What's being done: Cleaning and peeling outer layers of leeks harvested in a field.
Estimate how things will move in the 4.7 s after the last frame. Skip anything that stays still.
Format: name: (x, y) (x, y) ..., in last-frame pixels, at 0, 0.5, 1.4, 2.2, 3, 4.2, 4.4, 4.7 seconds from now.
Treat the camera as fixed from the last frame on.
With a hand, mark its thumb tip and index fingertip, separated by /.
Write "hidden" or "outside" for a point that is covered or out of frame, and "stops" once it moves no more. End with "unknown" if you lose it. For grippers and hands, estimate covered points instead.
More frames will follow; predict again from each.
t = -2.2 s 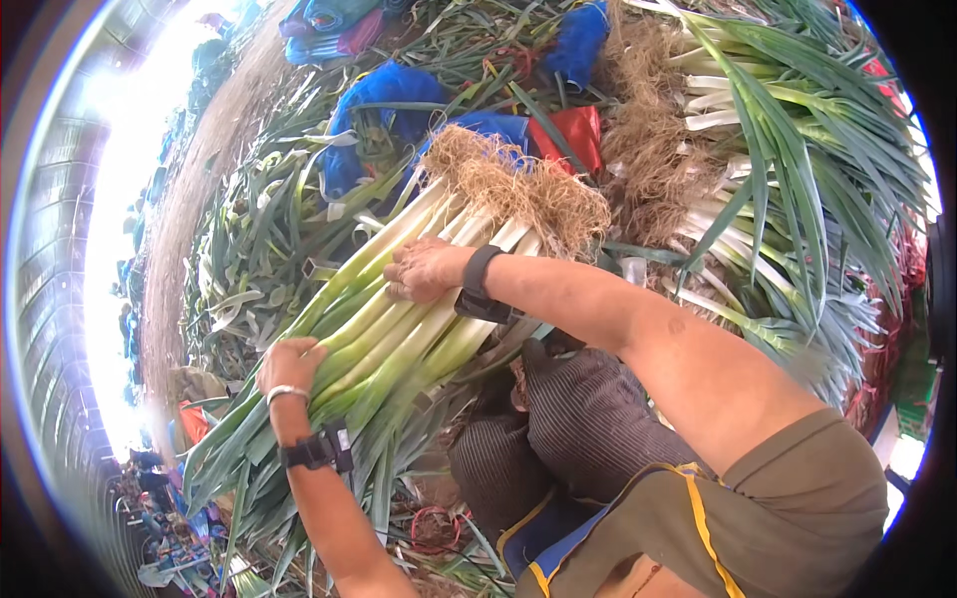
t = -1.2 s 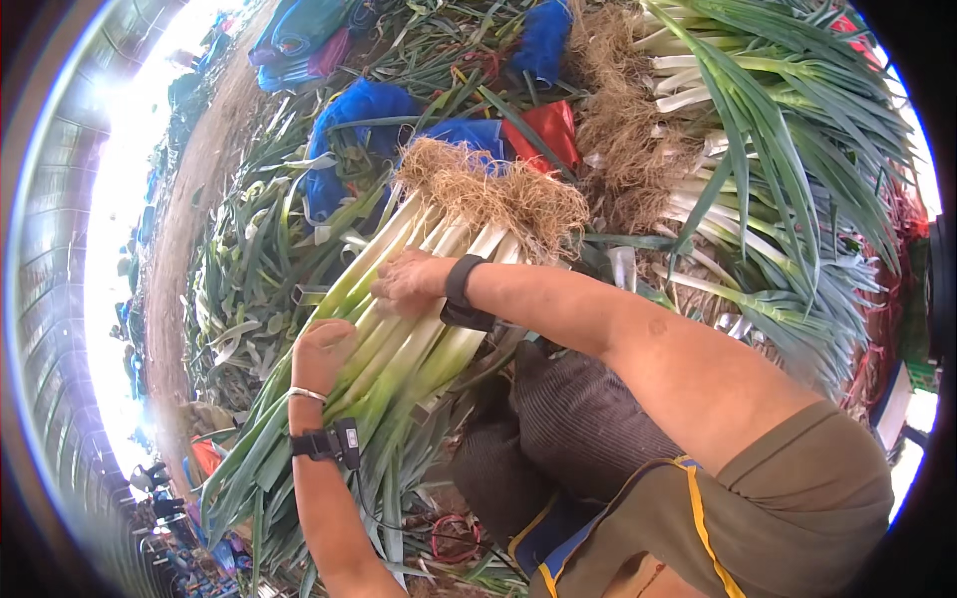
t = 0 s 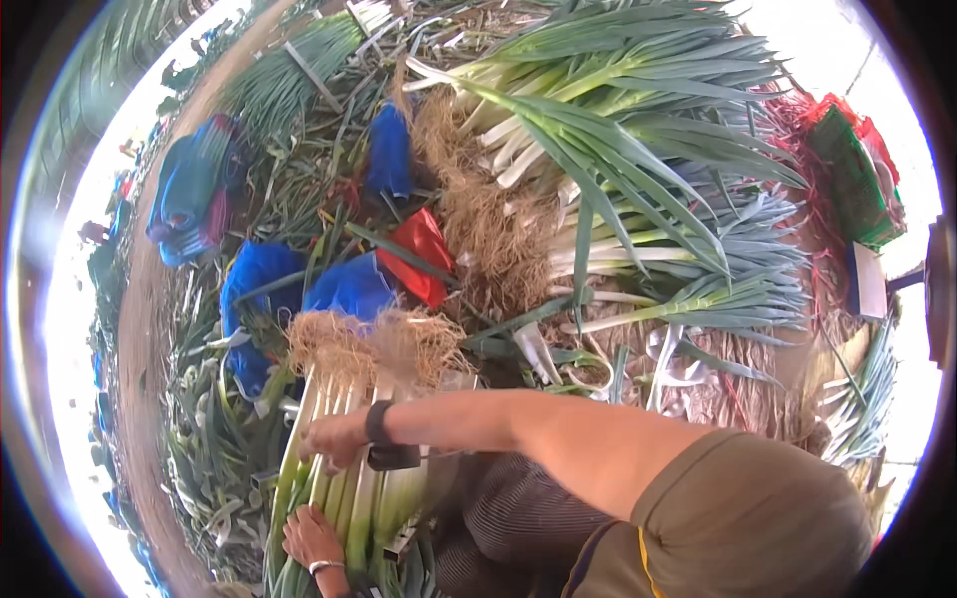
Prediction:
slender leek with long leaves: (526, 111) (536, 114) (571, 205) (613, 234) hidden (287, 490) stops
left hand: (315, 507)/(312, 516) (318, 510)/(309, 508) (308, 496)/(305, 505) (311, 493)/(310, 502) (315, 483)/(312, 494) (310, 496)/(308, 506) (302, 503)/(289, 505) (306, 502)/(291, 505)
right hand: (330, 463)/(316, 453) (541, 121)/(536, 97) (589, 205)/(583, 181) (582, 151)/(583, 149) unknown

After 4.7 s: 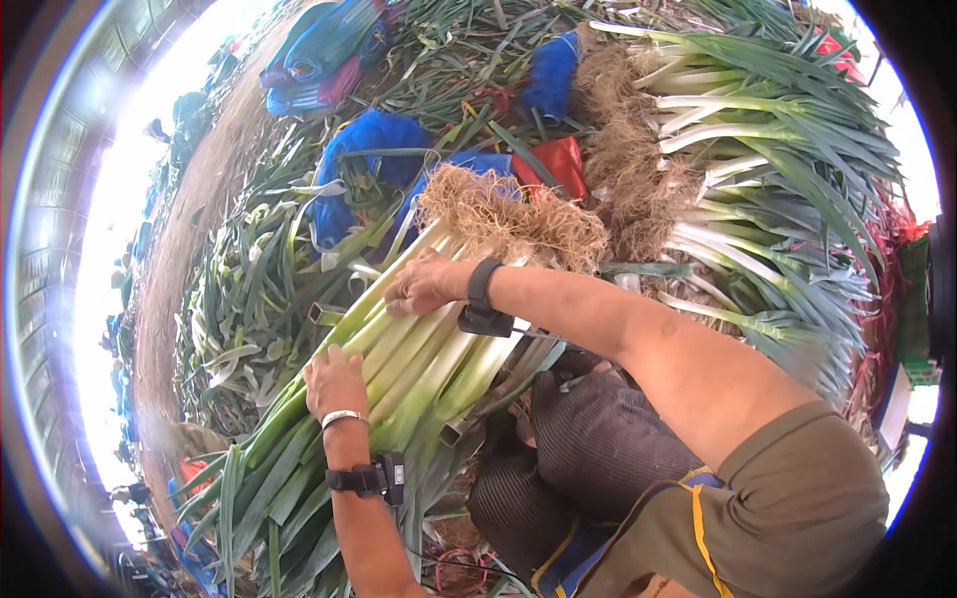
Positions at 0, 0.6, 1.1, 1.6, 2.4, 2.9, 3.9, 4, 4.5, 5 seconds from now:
slender leek with long leaves: (329, 342) (335, 339) (340, 325) (340, 325) (340, 325) (340, 325) (340, 325) hidden hidden hidden
thick leek with roots: hidden hidden hidden (733, 174) (810, 133) outside (241, 303) (296, 323) (294, 337) (317, 355)
right hand: (392, 314)/(388, 305) (401, 310)/(401, 302) (462, 263)/(457, 235) (701, 139)/(701, 140) (796, 107)/(785, 97) outside (303, 297)/(284, 270) (335, 296)/(336, 277) (355, 292)/(326, 270) (379, 319)/(367, 304)

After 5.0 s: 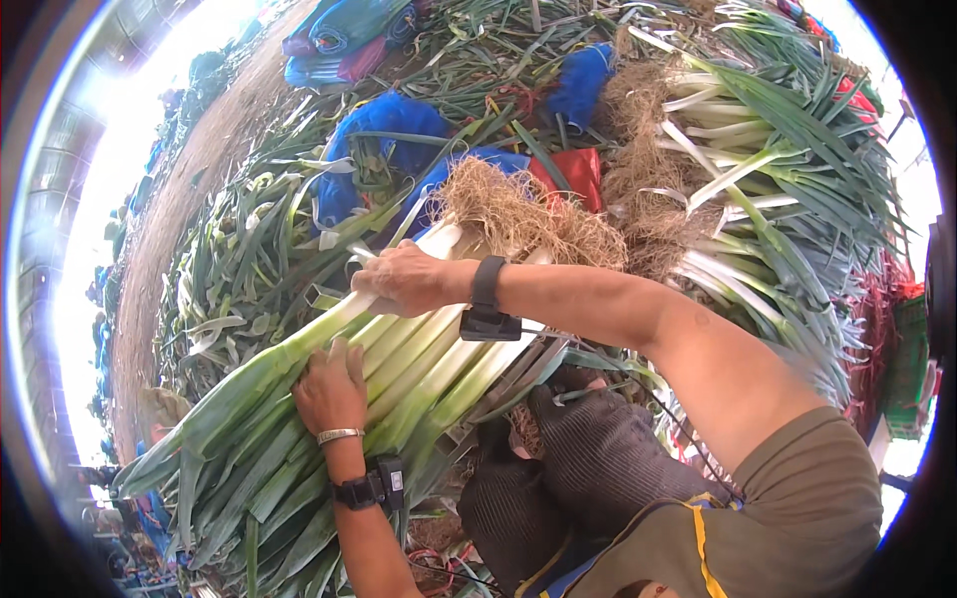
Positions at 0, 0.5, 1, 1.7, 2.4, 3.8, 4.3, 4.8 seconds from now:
thick leek with roots: (307, 341) (324, 323) (315, 345) (332, 337) stops
leek with bushy roots: hidden hidden hidden hidden hidden (720, 328) (795, 253) (485, 28)
left hand: (355, 352)/(338, 344) (356, 355)/(338, 345) (350, 355)/(338, 350) (321, 333)/(308, 343) (322, 320)/(310, 327) (286, 337)/(274, 332) (316, 330)/(306, 335) (324, 340)/(314, 346)
right hand: (378, 312)/(367, 294) (403, 284)/(394, 270) (380, 305)/(379, 301) (378, 310)/(374, 300) (443, 391)/(438, 382) (710, 304)/(696, 304) (774, 196)/(771, 189) (436, 85)/outside

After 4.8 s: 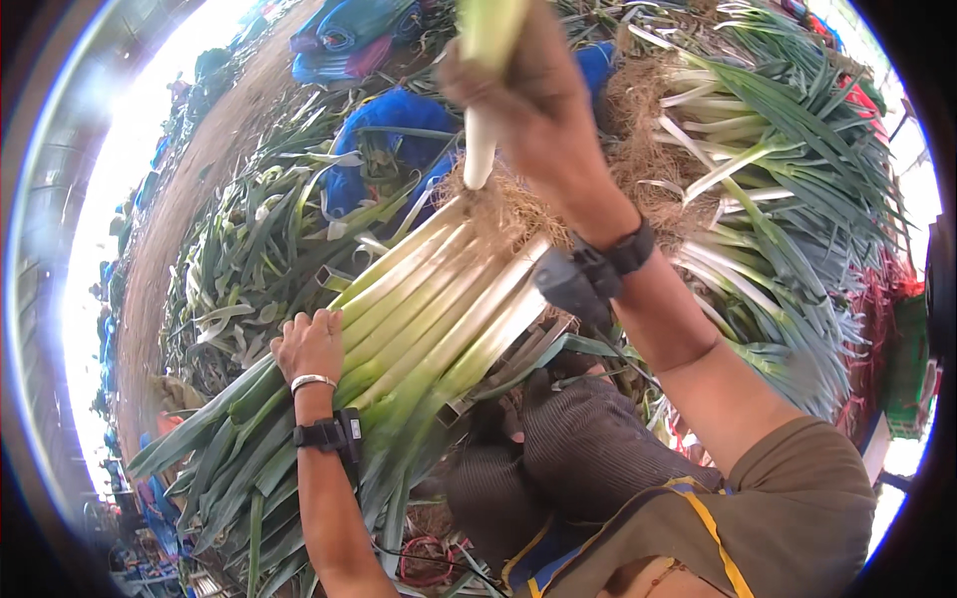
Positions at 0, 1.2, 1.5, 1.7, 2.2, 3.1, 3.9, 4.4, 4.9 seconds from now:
leek with bushy roots: (490, 27) (317, 309) (318, 308) (317, 307) (319, 310) (339, 284) stops
long white-stemmed leek: (731, 185) (731, 185) (731, 185) (731, 185) (731, 185) (731, 185) (733, 198) (793, 196) (795, 114)
left hand: (335, 315)/(325, 322) (335, 324)/(315, 305) (324, 329)/(306, 320) (329, 302)/(305, 302) (320, 307)/(300, 320) (313, 312)/(297, 322) (291, 316)/(284, 311) (296, 307)/(290, 304) (320, 299)/(312, 270)
right hand: (449, 75)/outside (380, 273)/(368, 270) (379, 275)/(369, 271) (382, 270)/(373, 267) (372, 266)/(362, 267) (470, 199)/(451, 181) (748, 202)/(734, 200) (799, 174)/(810, 179) (773, 98)/(767, 58)

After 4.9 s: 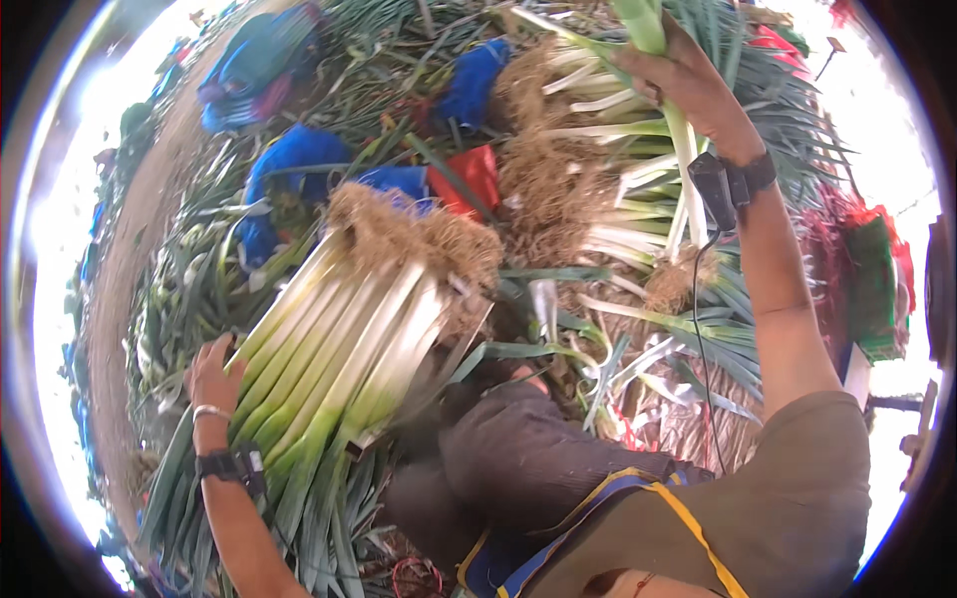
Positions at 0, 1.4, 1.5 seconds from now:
long white-stemmed leek: (658, 67) (161, 404) (163, 406)
left hand: (237, 365)/(226, 339) (86, 411)/(103, 391) (94, 398)/(115, 377)
right hand: (620, 58)/(614, 15) (475, 217)/(461, 190) (416, 246)/(395, 208)

